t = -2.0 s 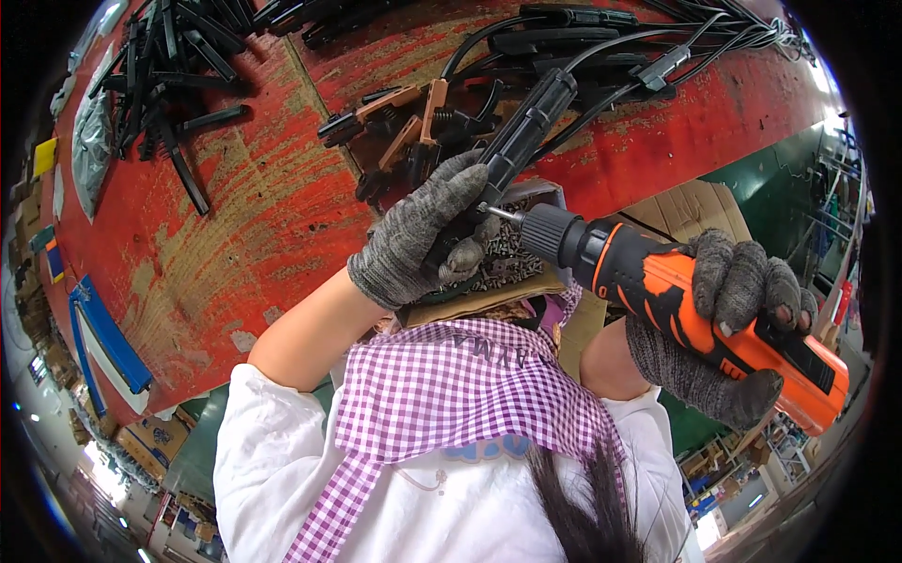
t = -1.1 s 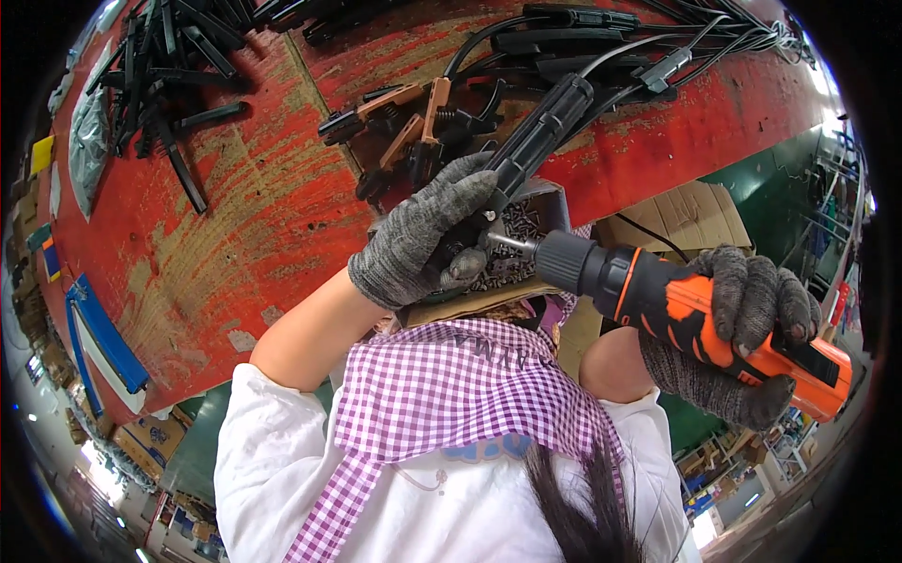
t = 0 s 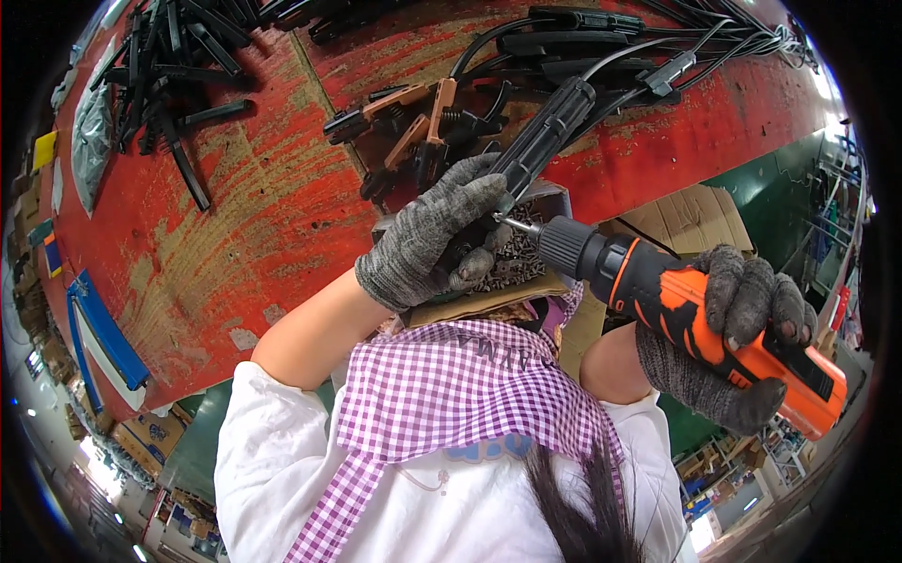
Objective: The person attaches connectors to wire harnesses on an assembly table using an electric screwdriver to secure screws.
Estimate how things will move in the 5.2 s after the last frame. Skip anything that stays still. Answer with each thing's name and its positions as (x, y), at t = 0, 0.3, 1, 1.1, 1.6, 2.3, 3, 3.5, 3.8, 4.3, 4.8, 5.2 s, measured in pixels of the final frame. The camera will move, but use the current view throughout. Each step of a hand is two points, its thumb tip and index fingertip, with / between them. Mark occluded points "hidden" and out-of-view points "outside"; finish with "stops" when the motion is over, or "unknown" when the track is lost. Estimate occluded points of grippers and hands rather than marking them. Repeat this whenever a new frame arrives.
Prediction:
orange electric screwdriver: (679, 307) (671, 321) (687, 342) (701, 367) (716, 332) (699, 300) (674, 273) (649, 230) (676, 266) (693, 300) (670, 302) (659, 290)
black electrode holder with cable: (521, 160) (516, 167) (527, 155) (510, 76) hidden hidden hidden hidden hidden hidden hidden hidden
black electrode holder with cable: (443, 106) (443, 106) (443, 106) (443, 106) (443, 106) (581, 223) (561, 216) (534, 154) (505, 144) (494, 144) (483, 150) (488, 155)
left hand: (495, 198)/(505, 174) (499, 189)/(496, 167) (511, 188)/(498, 140) (512, 135)/(503, 65) (447, 48)/(437, 32) (586, 276)/(601, 218) (635, 111)/(618, 119) (530, 128)/(567, 162) (470, 128)/(529, 146) (456, 120)/(550, 168) (470, 167)/(484, 148) (469, 166)/(483, 148)
right hand: (764, 432)/(800, 344) (700, 471)/(776, 388) (714, 454)/(785, 403) (750, 451)/(807, 405) (742, 366)/(756, 315) (666, 348)/(668, 274) (658, 305)/(645, 241) (658, 233)/(639, 184) (712, 266)/(707, 210) (714, 325)/(723, 272) (679, 328)/(709, 279) (676, 314)/(698, 268)

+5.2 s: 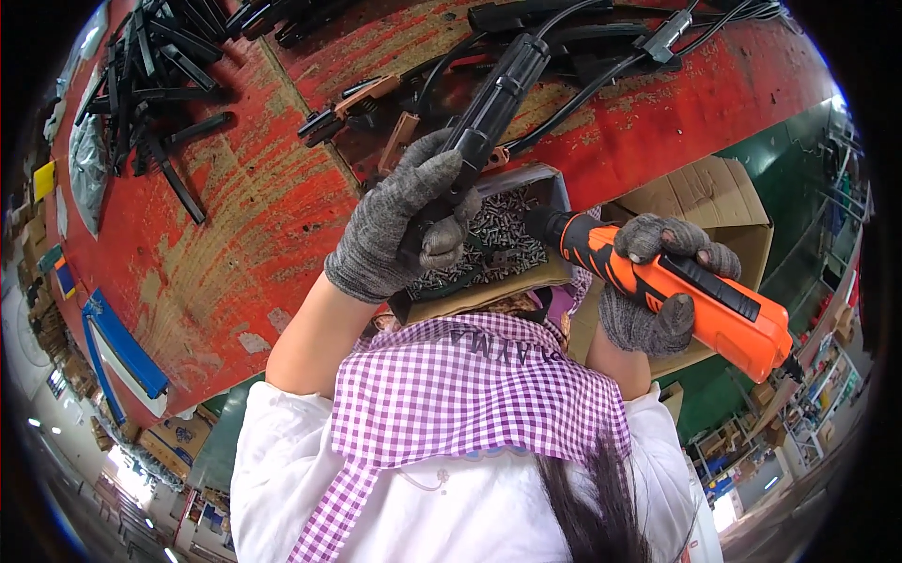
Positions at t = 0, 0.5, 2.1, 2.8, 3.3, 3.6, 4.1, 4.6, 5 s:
orange electric screwdriver: (662, 284) (679, 287) (709, 293) (702, 325) (721, 348) (769, 384) (749, 312) (711, 271) (651, 264)
black electrode holder with cable: (476, 141) (482, 141) (489, 148) (499, 145) (504, 143) (452, 71) hidden hidden hidden
black electrode holder with cable: (400, 138) (400, 138) (400, 138) (400, 138) (400, 138) (395, 126) (384, 99) (367, 62) (575, 252)
left hand: (444, 160)/(464, 136) (442, 156)/(469, 143) (435, 153)/(479, 158) (463, 173)/(480, 160) (464, 176)/(474, 159) (440, 115)/(423, 62) (421, 79)/(387, 74) (379, 57)/(404, 78) (544, 137)/(539, 128)
right hand: (680, 315)/(707, 258) (726, 326)/(749, 264) (796, 404)/(833, 316) (752, 437)/(813, 338) (709, 430)/(786, 345) (770, 445)/(817, 392) (740, 328)/(750, 270) (674, 306)/(686, 227) (618, 317)/(609, 249)

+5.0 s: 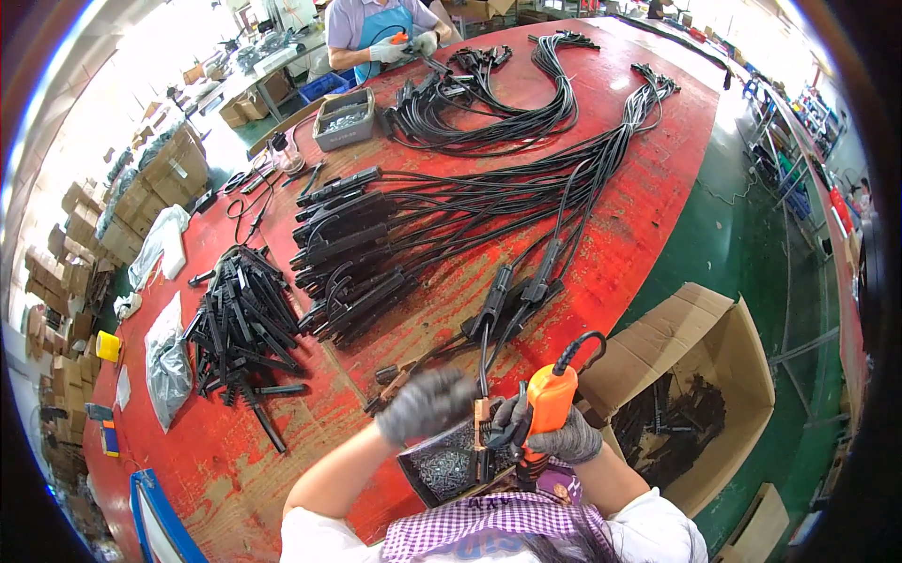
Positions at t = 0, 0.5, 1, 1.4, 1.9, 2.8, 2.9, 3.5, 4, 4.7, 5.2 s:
orange electric screwdriver: (543, 415) (541, 413) (514, 401) (503, 399) (506, 402) (571, 406) (567, 415) (550, 421) (535, 419) (555, 430) (535, 417)
black electrode holder with cable: (482, 422) (481, 422) (457, 399) (447, 399) (452, 399) (422, 385) (424, 392) (420, 396) (425, 399) (438, 404) (437, 404)
left hand: (478, 381)/(480, 376) (493, 315)/(486, 326) (468, 346)/(486, 366) (473, 340)/(477, 358) (473, 371)/(479, 392) (411, 387)/(445, 389) (410, 393)/(443, 395) (405, 405)/(432, 398) (422, 415)/(429, 401) (422, 414)/(443, 414) (422, 413)/(441, 410)
right hand: (532, 448)/(517, 419) (530, 440)/(510, 412) (501, 415)/(487, 398) (490, 420)/(479, 398) (495, 416)/(483, 394) (596, 396)/(583, 358) (592, 418)/(586, 379) (562, 424)/(568, 390) (540, 425)/(554, 390) (620, 439)/(606, 392) (544, 418)/(553, 381)

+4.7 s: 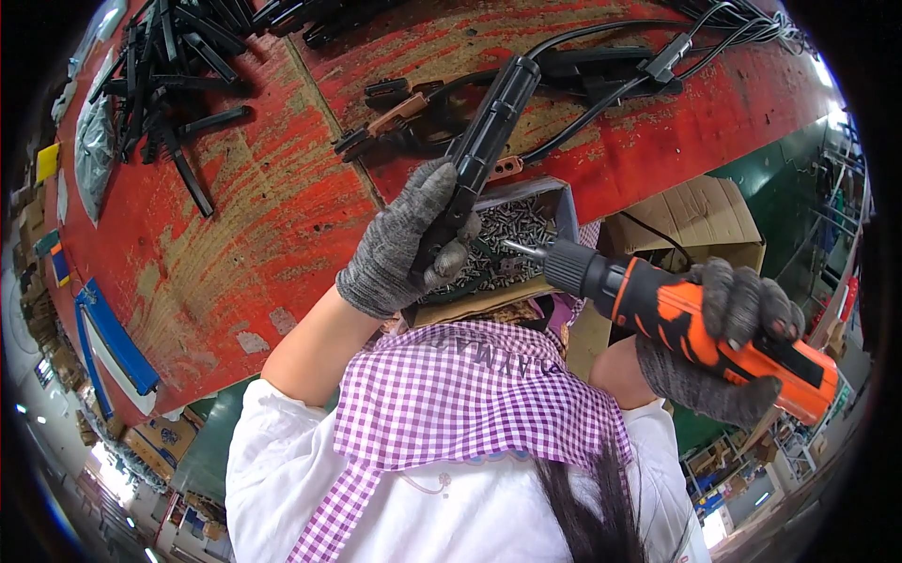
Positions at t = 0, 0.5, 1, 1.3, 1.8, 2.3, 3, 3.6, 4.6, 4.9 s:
orange electric screwdriver: (684, 317) (657, 272) (651, 271) (672, 297) (670, 279) (665, 290) (680, 313) (739, 347) (746, 287) (690, 280)
black electrode holder with cable: (505, 167) (505, 167) (505, 167) (505, 167) (505, 167) (505, 167) (505, 167) (505, 167) (597, 233) (594, 216)
left hand: (441, 172)/(469, 178) (439, 170)/(463, 170) (439, 173)/(463, 172) (437, 169)/(461, 176) (436, 174)/(469, 187) (452, 179)/(472, 175) (458, 184)/(458, 166) outside (606, 223)/(626, 199) (652, 62)/(618, 38)
right hand: (767, 412)/(791, 335) (685, 292)/(702, 231) (674, 290)/(696, 236) (745, 372)/(764, 287) (785, 383)/(802, 288) (758, 411)/(793, 304) (690, 427)/(760, 330) (755, 388)/(773, 335) (725, 338)/(711, 260) (664, 303)/(671, 247)

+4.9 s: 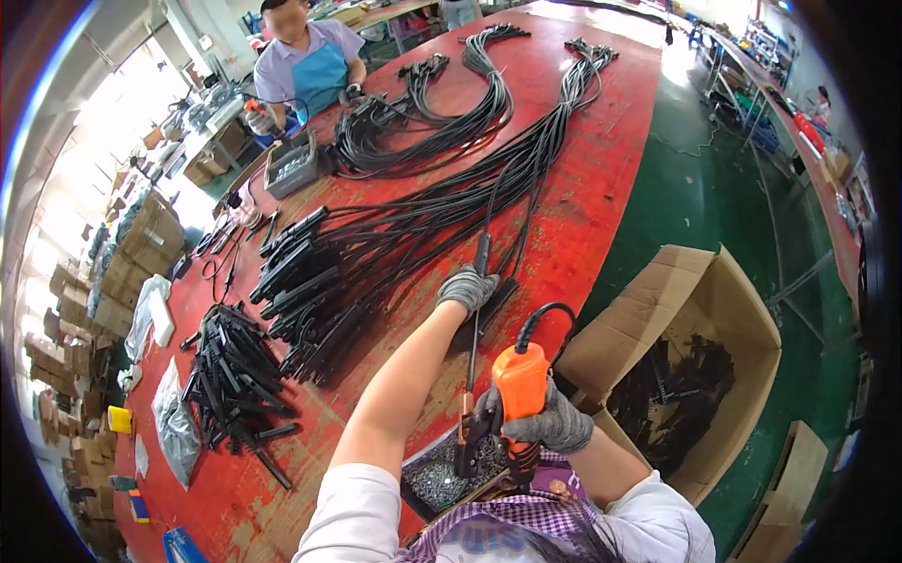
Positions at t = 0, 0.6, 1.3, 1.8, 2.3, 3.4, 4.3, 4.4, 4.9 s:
orange electric screwdriver: (521, 408) (486, 389) (545, 388) (522, 418) (511, 411) (503, 418) (464, 433) (463, 434) (534, 415)
black electrode holder with cable: (467, 415) (437, 392) (401, 397) (432, 409) (439, 408) (451, 411) (454, 415) (454, 415) (376, 363)
left hand: (496, 279)/(476, 280) (436, 342)/(450, 350) (377, 395)/(411, 384) (406, 418)/(424, 411) (409, 418)/(429, 416) (424, 426)/(446, 423) (432, 424)/(447, 418) (432, 424)/(447, 418) (375, 388)/(360, 365)
right hand: (505, 431)/(495, 404) (475, 401)/(463, 380) (554, 384)/(547, 352) (530, 417)/(529, 384) (519, 412)/(518, 380) (548, 422)/(535, 366) (490, 470)/(477, 417) (488, 470)/(478, 417) (572, 418)/(570, 372)

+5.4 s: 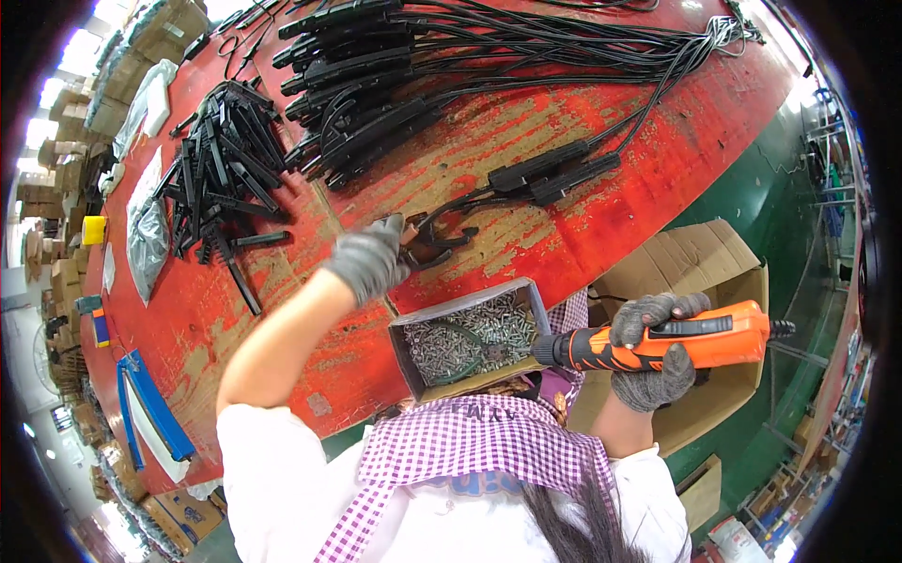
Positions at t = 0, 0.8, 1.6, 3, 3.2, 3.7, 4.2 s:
orange electric screwdriver: (660, 342) (579, 316) (554, 277) (595, 321) (602, 324) (587, 327) (574, 323)
black electrode holder with cable: (406, 234) (514, 317) (487, 270) (456, 268) stops
left hand: (413, 261)/(395, 229) (504, 208)/(497, 199) (508, 234)/(524, 251) (436, 276)/(458, 274) (436, 273)/(460, 285) unknown
right hand: (676, 349)/(677, 304) (565, 342)/(548, 312) (548, 274)/(534, 252) (608, 325)/(622, 287) (629, 337)/(640, 290) (674, 379)/(675, 301) (642, 362)/(656, 286)

